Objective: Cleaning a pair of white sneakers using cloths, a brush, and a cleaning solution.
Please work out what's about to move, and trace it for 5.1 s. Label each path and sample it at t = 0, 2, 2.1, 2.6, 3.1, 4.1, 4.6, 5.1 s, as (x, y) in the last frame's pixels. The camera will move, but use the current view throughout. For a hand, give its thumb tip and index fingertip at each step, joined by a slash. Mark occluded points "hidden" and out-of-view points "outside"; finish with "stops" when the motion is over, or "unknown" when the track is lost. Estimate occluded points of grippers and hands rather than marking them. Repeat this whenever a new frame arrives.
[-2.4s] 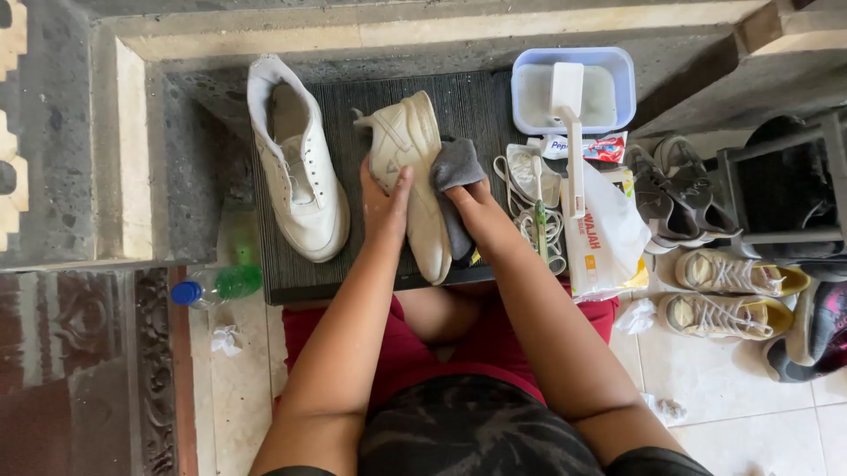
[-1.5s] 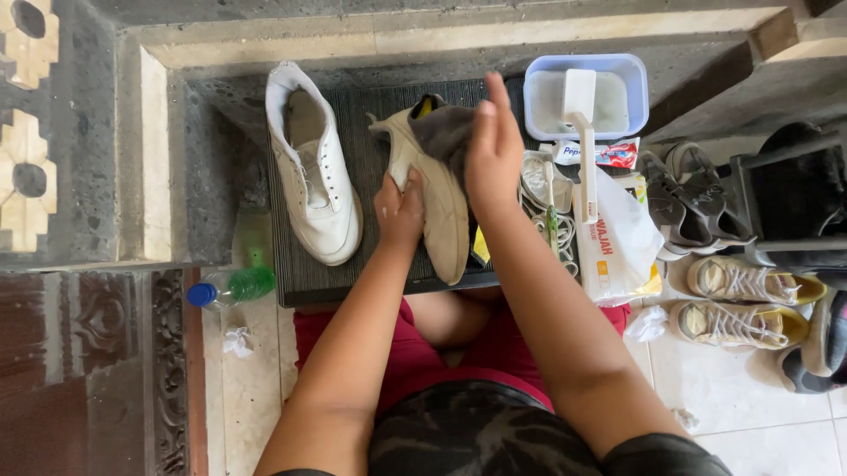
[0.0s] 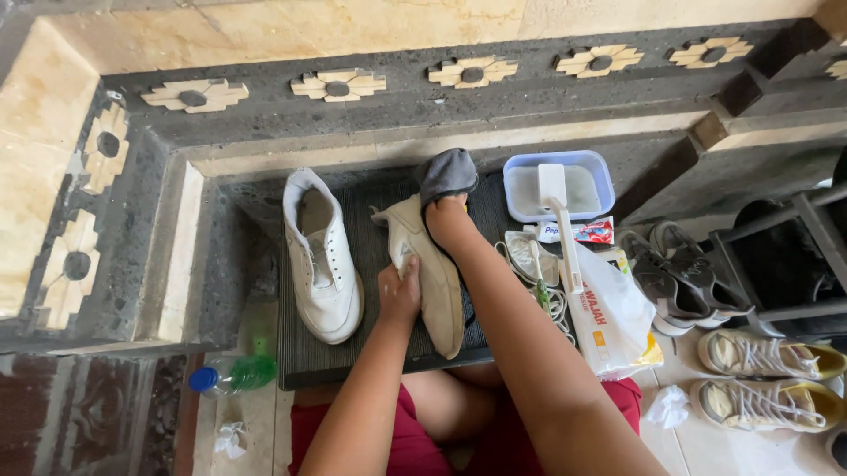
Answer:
white sneaker: (429, 271) (431, 274) (432, 275) (432, 267) (431, 267) (435, 248) (428, 250) (434, 242)
yellow and grey cloth: (447, 177) (428, 184) (431, 184) (464, 226) (469, 268) (494, 260) (475, 251) (467, 301)
left hand: (407, 255)/(420, 272) (409, 255)/(422, 279) (412, 255)/(422, 280) (415, 255)/(426, 276) (412, 253)/(425, 273) (414, 225)/(405, 212) (403, 227)/(390, 214) (408, 228)/(395, 213)
right hand: (431, 167)/(441, 167) (431, 193)/(424, 187) (437, 191)/(436, 180) (443, 242)/(447, 231) (453, 319)/(457, 273) (478, 278)/(465, 241) (471, 259)/(446, 272) (457, 318)/(446, 310)

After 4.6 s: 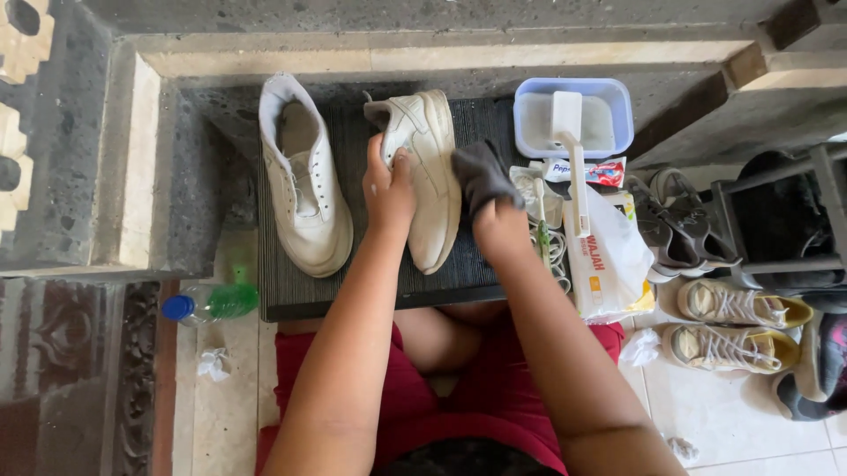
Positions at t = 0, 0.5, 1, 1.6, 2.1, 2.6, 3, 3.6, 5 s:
white sneaker: (426, 178) (432, 170) (437, 166) (452, 155) (451, 159) (447, 156) (448, 160) (458, 158) (469, 153)
yellow and grey cloth: (483, 181) (467, 236) (507, 210) (476, 246) (462, 267) (474, 252) (469, 257) (480, 257) (446, 272)
left hand: (400, 151)/(385, 135) (405, 152)/(390, 135) (428, 186)/(401, 170) (441, 190)/(430, 176) (431, 196)/(435, 193) (426, 194)/(430, 196) (429, 194)/(431, 186) (417, 189)/(399, 155) (430, 166)/(423, 164)
right hand: (480, 189)/(447, 203) (456, 252)/(444, 244) (482, 228)/(482, 248) (466, 269)/(462, 271) (460, 282)/(453, 272) (466, 269)/(461, 267) (452, 281)/(459, 281) (474, 264)/(468, 282) (448, 247)/(438, 248)

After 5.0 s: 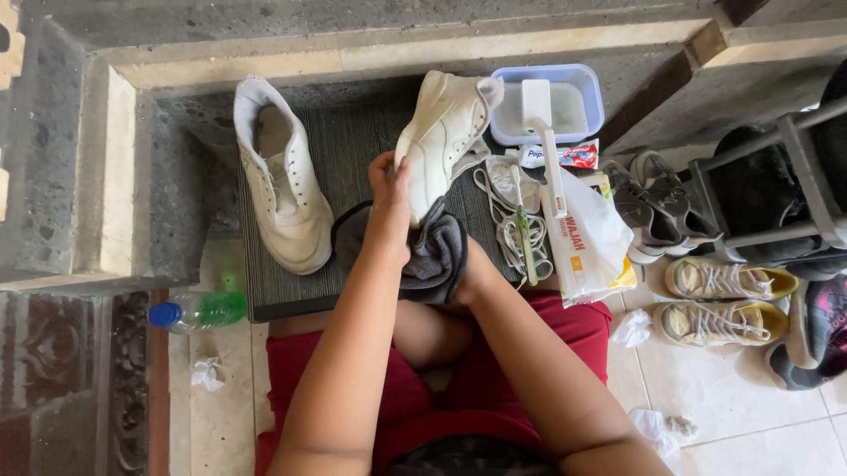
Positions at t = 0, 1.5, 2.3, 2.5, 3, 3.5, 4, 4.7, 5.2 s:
white sneaker: (439, 140) (424, 133) (426, 115) (424, 135) (420, 120) (409, 151) (405, 157) (424, 133) (413, 118)
yellow and grey cloth: (426, 258) (418, 191) (410, 164) (408, 188) (419, 180) (428, 154) (428, 117) (427, 189) (426, 155)
left hand: (402, 154)/(398, 155) (363, 186)/(375, 171) (380, 218)/(369, 187) (379, 217)/(369, 188) (384, 214)/(371, 186) (382, 210)/(377, 171) (385, 214)/(383, 173) (382, 215)/(376, 186) (372, 208)/(371, 170)
right hand: (426, 234)/(416, 235) (415, 219)/(399, 178) (417, 186)/(407, 153) (412, 226)/(404, 196) (396, 215)/(399, 179) (402, 158)/(409, 130) (421, 80)/(423, 72) (412, 222)/(399, 202) (386, 162)/(399, 126)

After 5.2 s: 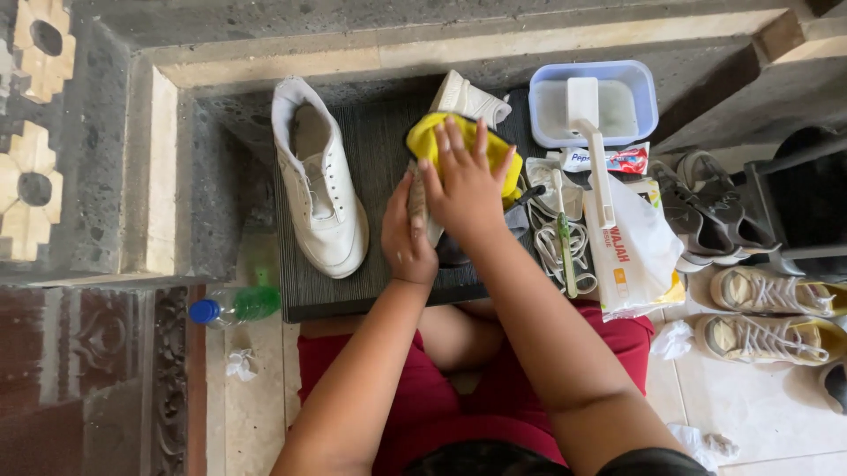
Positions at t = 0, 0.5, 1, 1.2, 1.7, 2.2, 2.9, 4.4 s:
white sneaker: (453, 122) (433, 180) (453, 173) (460, 141) (470, 148) (438, 109) (437, 121) (454, 105)
yellow and grey cloth: (463, 159) (465, 117) (499, 147) (505, 122) (514, 117) (493, 171) (517, 192) (458, 158)
left hand: (408, 215)/(407, 174) (414, 199)/(374, 169) (462, 191)/(400, 124) (463, 193)/(413, 117) (468, 194)/(431, 157) (463, 153)/(406, 90) (411, 147)/(394, 139) (409, 181)/(405, 148)
right hand: (422, 166)/(436, 128) (444, 124)/(465, 85) (521, 133)/(494, 130) (540, 124)/(526, 110) (560, 83)/(537, 65) (528, 156)/(494, 157) (572, 180)/(549, 176) (426, 191)/(409, 160)

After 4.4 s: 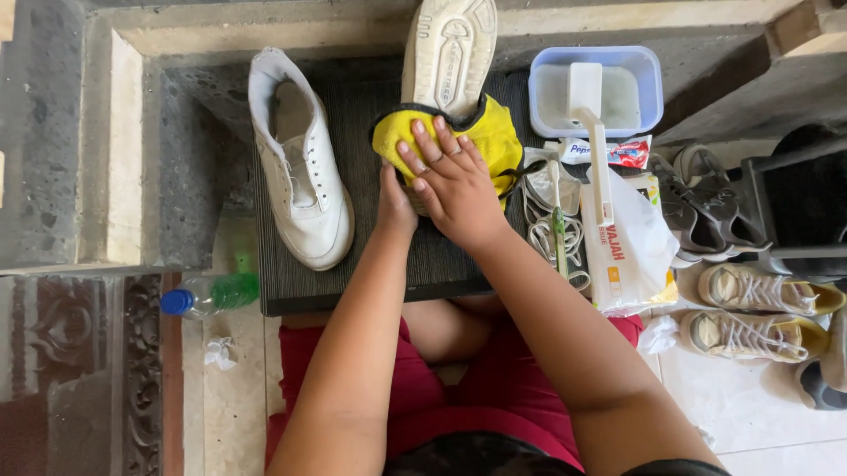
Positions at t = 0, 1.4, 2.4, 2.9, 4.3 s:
white sneaker: (447, 86) (424, 127) (443, 95) (438, 88) (445, 85)
yellow and grey cloth: (450, 145) (453, 86) (476, 157) (448, 179) (451, 148)
left hand: (397, 167)/(393, 131) (393, 153)/(396, 114) (390, 146)/(395, 107) (392, 153)/(398, 115) (400, 147)/(399, 120)
right hand: (414, 180)/(396, 146) (417, 63)/(422, 2) (495, 161)/(469, 159) (427, 226)/(410, 217) (418, 195)/(409, 154)

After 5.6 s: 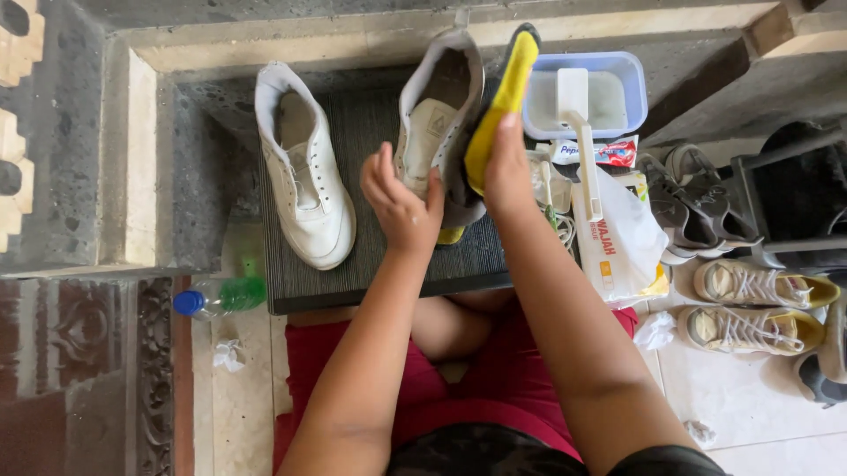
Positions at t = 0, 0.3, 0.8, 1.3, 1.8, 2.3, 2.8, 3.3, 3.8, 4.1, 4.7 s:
white sneaker: (439, 126) (436, 106) (445, 122) (443, 119) (441, 127) (443, 112) (458, 126) (457, 118) (457, 111) (456, 107) (464, 90)
yellow and grey cloth: (495, 126) (465, 141) (471, 182) (468, 178) (466, 201) (479, 162) (517, 157) (447, 92) (472, 116) (469, 126) (476, 139)
left hand: (431, 170)/(386, 142) (421, 162)/(392, 123) (409, 168)/(393, 122) (415, 163)/(382, 125) (419, 161)/(380, 124) (422, 173)/(381, 136) (445, 169)/(415, 135) (476, 204)/(443, 159) (471, 227)/(435, 181) (472, 216)/(423, 190) (474, 211)/(411, 160)
right hand: (508, 116)/(510, 103) (429, 156)/(436, 116) (440, 208)/(424, 208) (463, 193)/(448, 187) (485, 213)/(472, 206) (440, 174)/(428, 158) (548, 154)/(544, 149) (383, 105)/(382, 53) (398, 148)/(406, 119) (401, 152)/(406, 150) (418, 168)/(410, 143)

